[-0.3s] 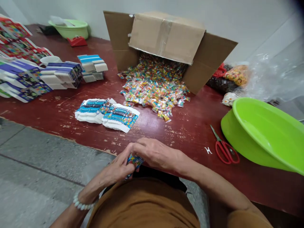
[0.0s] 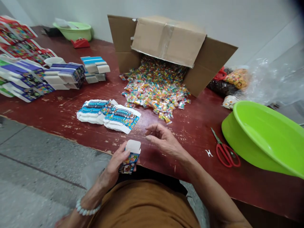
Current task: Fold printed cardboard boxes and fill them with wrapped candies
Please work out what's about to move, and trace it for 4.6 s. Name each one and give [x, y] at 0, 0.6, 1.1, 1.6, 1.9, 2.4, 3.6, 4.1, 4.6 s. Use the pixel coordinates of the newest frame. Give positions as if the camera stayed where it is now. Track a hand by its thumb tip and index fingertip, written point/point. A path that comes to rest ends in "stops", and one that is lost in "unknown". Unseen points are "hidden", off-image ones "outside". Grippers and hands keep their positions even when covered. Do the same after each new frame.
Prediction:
small blue printed candy box: [129, 161] [131, 161] [130, 163] [131, 165] [129, 163] [129, 162] [129, 161] [105, 171] hidden
small blue printed candy box: [123, 117] [123, 117] [123, 117] [123, 117] [123, 117] [123, 117] [123, 117] [123, 117] [127, 122]
left hand: [132, 151]/[136, 149] [135, 148]/[134, 142] [126, 139]/[138, 140] [133, 141]/[141, 143] [132, 143]/[139, 140] [131, 144]/[138, 147] [131, 139]/[138, 147] [105, 155]/[106, 151] [105, 146]/[96, 134]
right hand: [144, 138]/[145, 132] [136, 152]/[135, 144] [134, 153]/[131, 154] [134, 152]/[137, 153] [130, 148]/[133, 149] [133, 145]/[132, 149] [132, 151]/[133, 154] [133, 126]/[137, 116] [137, 116]/[141, 116]

